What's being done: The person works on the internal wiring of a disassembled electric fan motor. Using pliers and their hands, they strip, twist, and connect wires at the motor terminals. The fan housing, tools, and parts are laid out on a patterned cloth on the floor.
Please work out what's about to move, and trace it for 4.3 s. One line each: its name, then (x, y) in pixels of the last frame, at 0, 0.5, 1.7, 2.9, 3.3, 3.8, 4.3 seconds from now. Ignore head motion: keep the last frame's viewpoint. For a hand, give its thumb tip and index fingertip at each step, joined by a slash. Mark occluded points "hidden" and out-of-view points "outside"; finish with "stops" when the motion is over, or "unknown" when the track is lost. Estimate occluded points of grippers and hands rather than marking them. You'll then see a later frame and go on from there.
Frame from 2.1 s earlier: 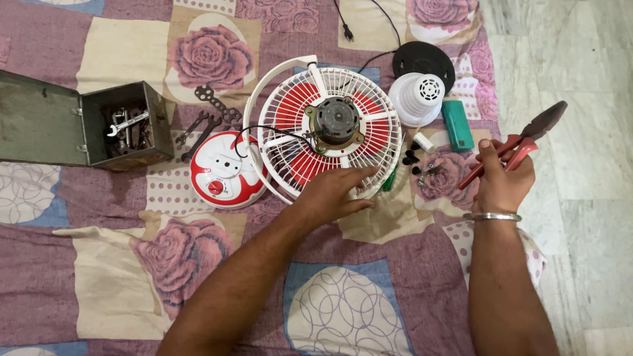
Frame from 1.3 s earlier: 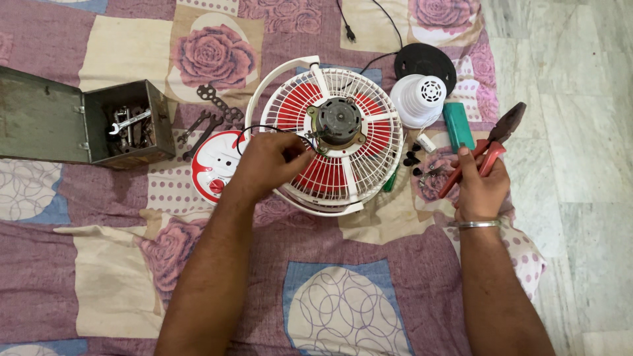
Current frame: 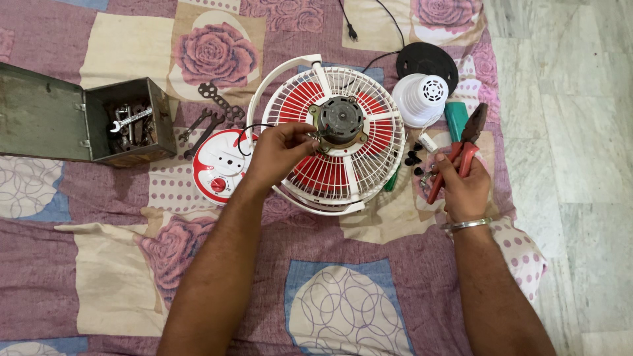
red-handled pliers: (462, 150) (462, 152) (446, 155) (365, 145) (372, 148) stops
thin motor wire leads: (315, 139) (320, 147) (327, 145) (335, 152) (329, 151) (335, 153) (338, 155)
left hand: (316, 145)/(317, 129) (315, 159)/(320, 142) (328, 154)/(331, 149) (336, 158)/(334, 151) (328, 154)/(326, 148) (335, 157)/(334, 151) (340, 159)/(339, 153)
right hand: (440, 156)/(446, 161) (440, 157)/(447, 155) (436, 162)/(433, 161) (345, 164)/(357, 163) (348, 169)/(356, 162) (345, 164)/(351, 162) (351, 167)/(356, 161)

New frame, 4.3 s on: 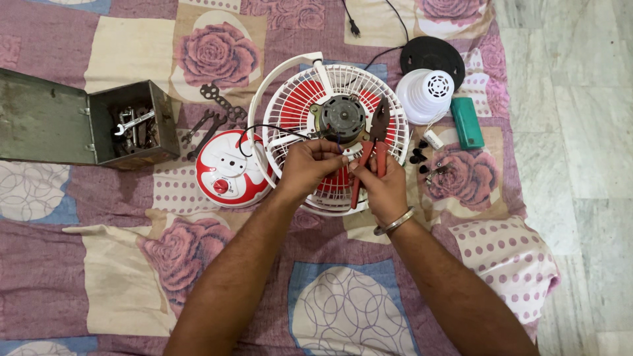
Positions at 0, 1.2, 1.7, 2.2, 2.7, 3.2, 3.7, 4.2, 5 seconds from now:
red-handled pliers: (374, 148) (361, 180) (372, 174) (386, 171) (374, 166) (370, 164) (373, 175) (375, 191) hidden
right hand: (355, 166)/(360, 160) (368, 181)/(351, 183) (382, 174)/(367, 185) (387, 175)/(378, 171) (364, 186)/(370, 171) (365, 186)/(372, 170) (374, 180)/(379, 166) (373, 187)/(374, 175) (345, 159)/(343, 150)

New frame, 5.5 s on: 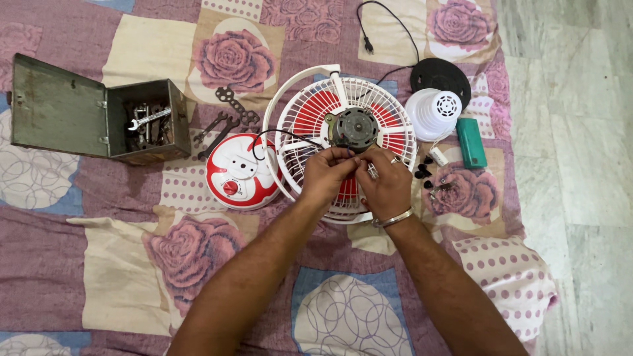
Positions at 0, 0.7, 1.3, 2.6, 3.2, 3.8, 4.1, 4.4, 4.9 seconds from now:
right hand: (361, 162)/(364, 157) (366, 157)/(368, 153) (366, 156)/(367, 152) (367, 160)/(368, 152) (366, 157)/(369, 151) (367, 158)/(369, 153) (369, 159)/(367, 155) (381, 159)/(375, 148) (370, 162)/(370, 150)

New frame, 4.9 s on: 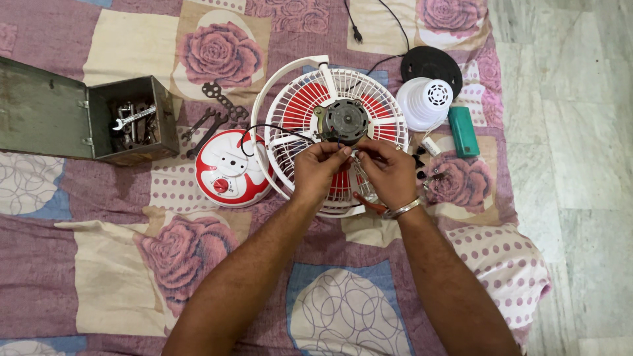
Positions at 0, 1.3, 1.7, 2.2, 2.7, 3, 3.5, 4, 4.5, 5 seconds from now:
red-handled pliers: (374, 206) (374, 206) (374, 206) (374, 206) (374, 206) (374, 206) (374, 206) (374, 206) (371, 207) (415, 201)
left hand: (346, 151)/(345, 148) (347, 151)/(347, 149) (349, 152)/(348, 150) (349, 158)/(346, 149) (345, 164)/(341, 159) (343, 166)/(344, 161) (345, 165)/(348, 162) (343, 164)/(346, 160) (347, 159)/(345, 158) (347, 159)/(345, 158)
right hand: (360, 154)/(360, 142) (359, 158)/(356, 155) (357, 156)/(361, 153) (360, 154)/(363, 150) (358, 159)/(361, 154) (357, 160)/(361, 155) (358, 159)/(361, 154) (361, 158)/(365, 149) (354, 207)/(371, 178) (412, 193)/(417, 184)

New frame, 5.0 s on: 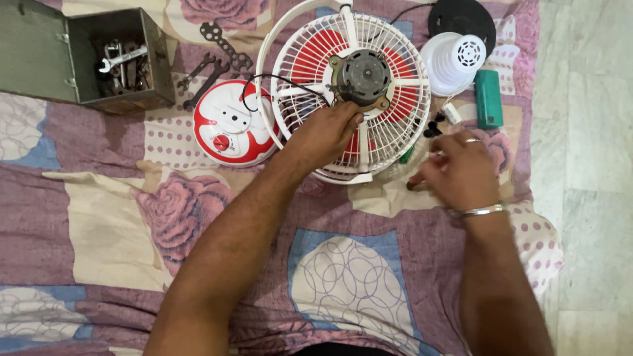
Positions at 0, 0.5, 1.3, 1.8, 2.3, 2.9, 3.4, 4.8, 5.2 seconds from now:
red-handled pliers: (433, 172) (450, 190) (466, 146) (408, 149) (384, 155) (383, 153) (381, 151) (381, 149) (386, 149)
thin motor wire leads: (360, 112) (360, 112) (362, 110) (364, 111) (367, 111) (371, 110) (370, 110) (370, 102) (370, 104)
left hand: (361, 118)/(357, 116) (360, 118)/(356, 116) (362, 116)/(356, 117) (364, 118)/(360, 116) (368, 119)/(362, 116) (371, 120)/(364, 117) (371, 121)/(366, 115) (371, 129)/(366, 115) (378, 130)/(369, 118)
right hand: (426, 160)/(433, 151) (441, 192)/(456, 192) (458, 154)/(442, 161) (399, 162)/(392, 162) (377, 170)/(378, 167) (375, 169)/(381, 168) (375, 168)/(383, 166) (381, 168)/(380, 169) (390, 167)/(381, 172)

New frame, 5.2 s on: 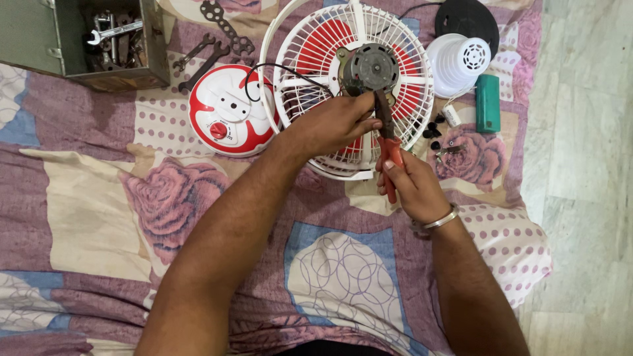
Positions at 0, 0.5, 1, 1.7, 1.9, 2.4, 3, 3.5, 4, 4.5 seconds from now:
red-handled pliers: (389, 144) (389, 143) (388, 142) (387, 142) (387, 142) (416, 142) (426, 177) (438, 167) (400, 182) (400, 182)
thin motor wire leads: (374, 97) (373, 96) (373, 96) (373, 95) (372, 96) (372, 102) (375, 106) stops
left hand: (381, 125)/(371, 111) (385, 129)/(367, 115) (384, 126)/(370, 117) (382, 126)/(357, 118) (384, 127)/(366, 117) (373, 111)/(362, 113) (374, 113)/(368, 117) (372, 116)/(378, 106) stops
right hand: (389, 162)/(379, 166) (391, 160)/(380, 166) (389, 158)/(379, 163) (390, 156)/(378, 156) (388, 154)/(378, 161) (422, 149)/(402, 151) (421, 171)/(429, 189) (436, 164)/(442, 180) (415, 151)/(425, 150) (382, 114)/(383, 105)

